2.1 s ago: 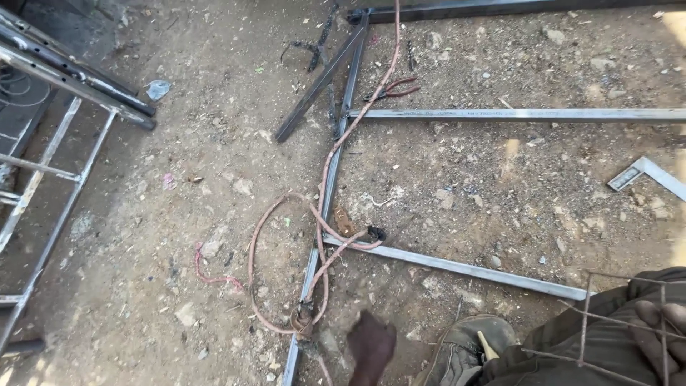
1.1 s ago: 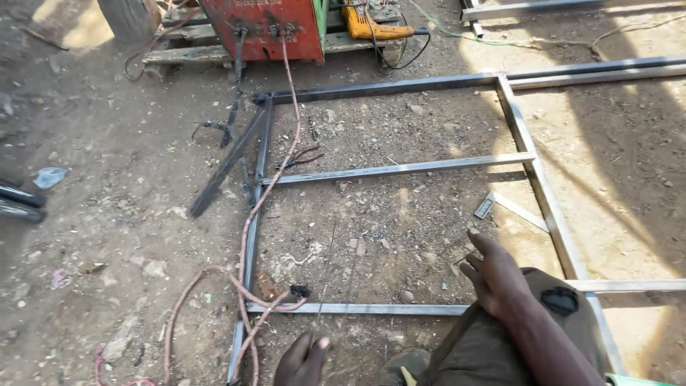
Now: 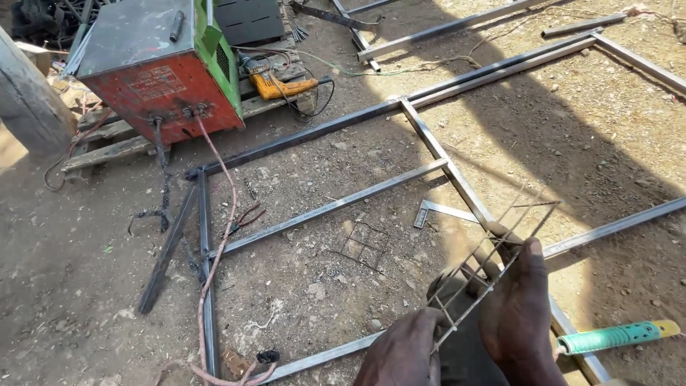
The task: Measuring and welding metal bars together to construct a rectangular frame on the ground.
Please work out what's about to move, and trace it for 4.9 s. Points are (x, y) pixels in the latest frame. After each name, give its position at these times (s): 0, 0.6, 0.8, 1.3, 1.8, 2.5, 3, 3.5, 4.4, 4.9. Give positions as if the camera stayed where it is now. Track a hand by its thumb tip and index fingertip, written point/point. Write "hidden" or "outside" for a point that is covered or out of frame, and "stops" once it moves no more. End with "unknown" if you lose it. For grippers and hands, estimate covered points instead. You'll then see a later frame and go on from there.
bent rusty wire mesh piece: (488, 273) outside outside outside outside outside outside outside outside outside
left hand: (439, 362)/(445, 326) (607, 379)/(613, 364) outside outside outside outside outside outside outside outside
right hand: (531, 245)/(502, 234) outside outside outside outside outside outside outside outside outside

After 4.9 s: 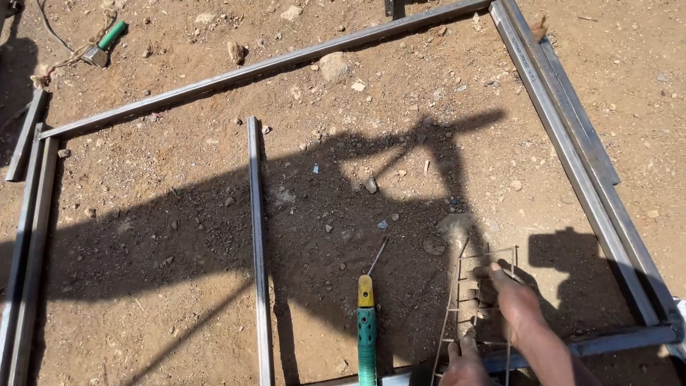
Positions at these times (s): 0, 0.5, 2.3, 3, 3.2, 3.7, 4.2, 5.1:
bent rusty wire mesh piece: (479, 316) (451, 320) (434, 308) (213, 333) (209, 352) stops
left hand: (465, 332)/(450, 345) (435, 326)/(469, 323) (384, 331)/(404, 315) (250, 353)/(211, 345) unknown
right hand: (497, 267)/(499, 279) (481, 270)/(476, 273) (472, 264)/(446, 260) (539, 340)/(536, 318) (532, 360)/(524, 331) (523, 360)/(514, 344) (521, 348)/(512, 325) outside

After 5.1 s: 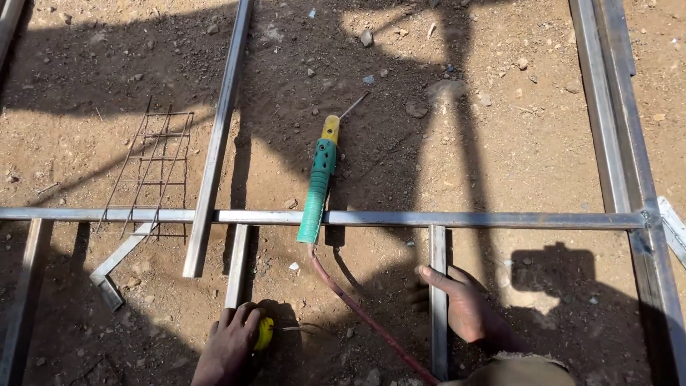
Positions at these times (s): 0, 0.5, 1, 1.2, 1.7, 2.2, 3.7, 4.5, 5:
yellow tape measure: (260, 333) (202, 309) (194, 306) (222, 294) (419, 283) (447, 303) (354, 233) (372, 237) (352, 234)
square steel crossbar tube: (438, 300) (445, 290) (446, 279) (442, 278) (442, 307) (442, 307) (425, 287) stops
left hand: (244, 333)/(258, 309) (210, 317)/(205, 300) (187, 312)/(186, 284) (210, 296)/(214, 265) (421, 289)/(419, 252) (463, 313)/(433, 265) (375, 239)/(380, 230) (386, 242)/(391, 234) (371, 241)/(376, 232)
right hand: (426, 270)/(419, 270) (418, 268)/(427, 280) (425, 268)/(433, 282) (423, 266)/(431, 281) (443, 264)/(443, 258) (481, 295)/(481, 296) (402, 278)/(414, 293) (414, 275)/(413, 290) (406, 281)/(408, 288)

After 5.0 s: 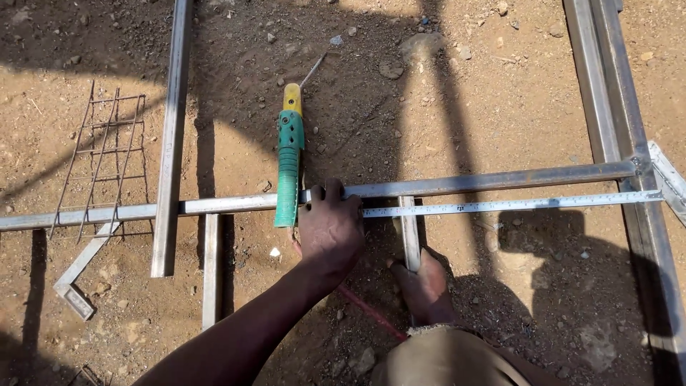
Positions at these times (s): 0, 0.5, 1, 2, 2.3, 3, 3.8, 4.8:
green and yellow electrode holder: (289, 155) (289, 155) (289, 155) (288, 153) (289, 153) (299, 285) (336, 283) (343, 279)
yellow tape measure: (327, 216) (329, 212) (328, 213) (237, 345) (237, 345) hidden hidden hidden
left hand: (350, 220)/(355, 210) (354, 220)/(356, 208) (356, 218)/(356, 209) (289, 157)/(280, 172) (304, 159)/(289, 149) (315, 309)/(303, 252) (350, 324)/(328, 224) (355, 318)/(336, 228)
right hand: (390, 258)/(393, 265) (395, 262)/(396, 271) (397, 265)/(398, 273) (396, 263)/(397, 272) (397, 259)/(399, 269) (394, 258)/(395, 267) (395, 262)/(404, 277) (394, 262)/(407, 276)

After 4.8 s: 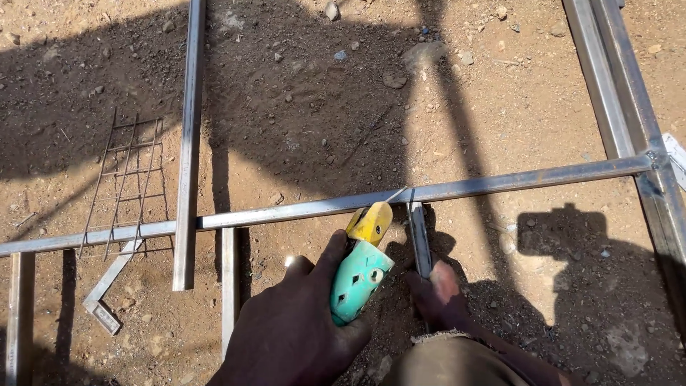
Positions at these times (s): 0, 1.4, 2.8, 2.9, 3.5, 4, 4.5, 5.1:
green and yellow electrode holder: (356, 287) (341, 287) (353, 284) (353, 284) (351, 287) (356, 286) (357, 283) (331, 270)
left hand: (369, 325)/(347, 237) (362, 326)/(338, 239) (367, 319)/(350, 238) (368, 320)/(349, 238) (365, 324)/(346, 238) (368, 325)/(351, 240) (369, 320)/(353, 237) (346, 305)/(326, 222)

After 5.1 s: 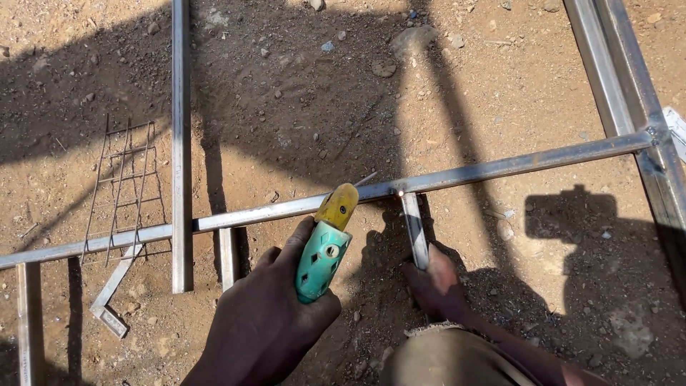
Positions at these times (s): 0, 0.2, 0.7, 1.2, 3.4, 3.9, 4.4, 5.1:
green and yellow electrode holder: (319, 266) (273, 261) (249, 257) stops
long square steel tube: (592, 54) (592, 54) (592, 54) (592, 54) outside hidden outside outside
left hand: (335, 300)/(314, 218) (296, 280)/(284, 208) (262, 251)/(256, 243) (268, 271)/(237, 243) (358, 250)/(373, 246) (335, 284)/(346, 279) (320, 264)/(330, 258) (241, 263)/(221, 265)
right hand: (402, 257)/(408, 268) (399, 258)/(405, 265) (395, 260)/(410, 271) (396, 261)/(412, 264) (556, 82)/(588, 41) outside outside (381, 59)/(393, 48)

